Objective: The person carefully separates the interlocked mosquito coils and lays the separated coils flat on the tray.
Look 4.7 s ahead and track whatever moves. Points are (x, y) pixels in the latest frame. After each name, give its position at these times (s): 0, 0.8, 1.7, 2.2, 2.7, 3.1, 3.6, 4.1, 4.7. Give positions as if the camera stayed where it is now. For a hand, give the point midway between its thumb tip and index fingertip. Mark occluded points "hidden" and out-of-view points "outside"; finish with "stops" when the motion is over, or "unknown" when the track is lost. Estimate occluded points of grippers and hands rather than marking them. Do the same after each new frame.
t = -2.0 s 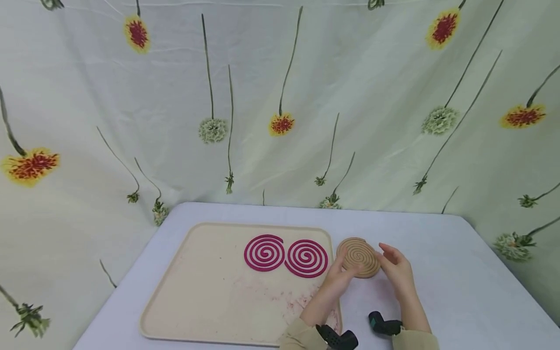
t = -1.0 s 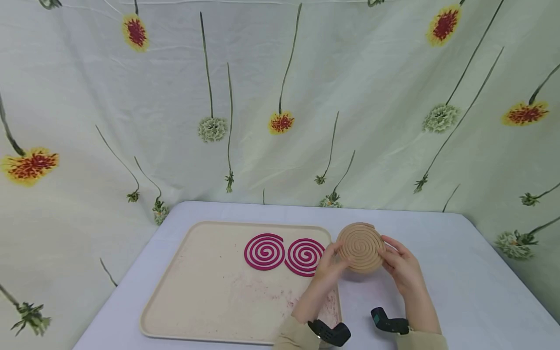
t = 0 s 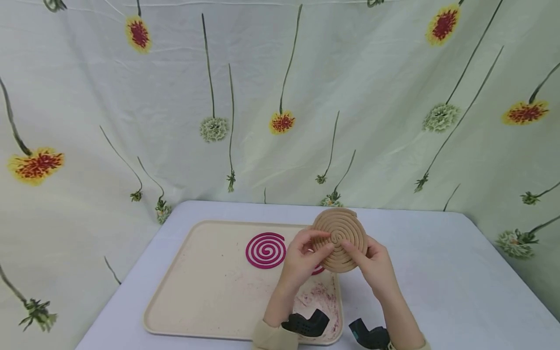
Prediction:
tan spiral mosquito coil: (339, 239) (328, 240) (328, 243) (323, 250) (320, 251) (312, 254) (307, 258) (305, 258) (293, 271)
tan spiral mosquito coil: (339, 239) (329, 240) (328, 243) (325, 250) (322, 252) (316, 254) (314, 258) (319, 259) (326, 271)
left hand: (319, 239) (315, 236) (312, 240) (308, 246) (306, 249) (301, 252) (292, 256) (286, 249) (275, 258)
right hand: (332, 238) (321, 239) (320, 243) (316, 247) (313, 250) (308, 252) (306, 254) (310, 253) (320, 254)

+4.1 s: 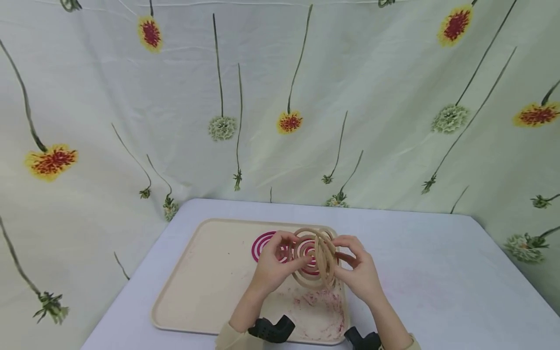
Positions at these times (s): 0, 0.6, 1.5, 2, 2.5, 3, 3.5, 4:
tan spiral mosquito coil: (312, 258) (300, 270) (307, 255) (310, 236) (309, 279) (314, 249) (313, 251) (308, 280)
tan spiral mosquito coil: (326, 259) (333, 271) (332, 258) (337, 237) (341, 275) (334, 250) (337, 252) (336, 277)
left hand: (293, 248) (282, 257) (290, 247) (294, 237) (294, 277) (298, 249) (299, 247) (293, 269)
right hand: (317, 252) (327, 254) (326, 255) (332, 237) (335, 268) (329, 245) (334, 244) (332, 264)

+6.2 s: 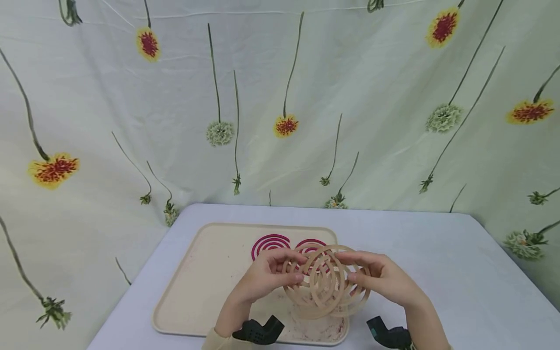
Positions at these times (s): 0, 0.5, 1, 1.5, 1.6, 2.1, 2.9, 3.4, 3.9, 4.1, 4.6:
tan spiral mosquito coil: (310, 283) (307, 251) (304, 255) (300, 255) (301, 249) (298, 273) (303, 236) (301, 277) (304, 253) (301, 235) (296, 228)
tan spiral mosquito coil: (339, 280) (332, 256) (331, 261) (333, 256) (333, 250) (335, 268) (344, 231) (342, 266) (339, 250) (330, 237) (338, 239)
left hand: (292, 267) (287, 243) (288, 249) (285, 244) (284, 239) (287, 261) (283, 233) (287, 275) (287, 254) (285, 237) (282, 235)
right hand: (334, 260) (329, 243) (325, 251) (327, 244) (330, 238) (327, 254) (338, 232) (335, 264) (334, 246) (329, 239) (331, 245)

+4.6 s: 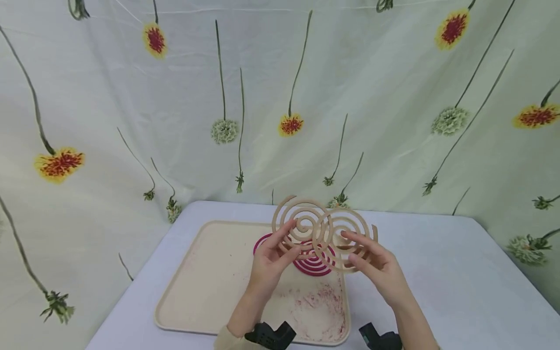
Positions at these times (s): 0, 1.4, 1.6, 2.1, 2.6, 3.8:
tan spiral mosquito coil: (301, 227) (271, 247) (268, 249) (270, 257) (267, 259) (270, 285)
tan spiral mosquito coil: (343, 239) (336, 253) (333, 249) (328, 253) (323, 269) (322, 286)
left hand: (286, 234) (253, 254) (250, 256) (251, 262) (249, 261) (253, 279)
right hand: (335, 245) (347, 240) (341, 244) (337, 249) (332, 257) (326, 271)

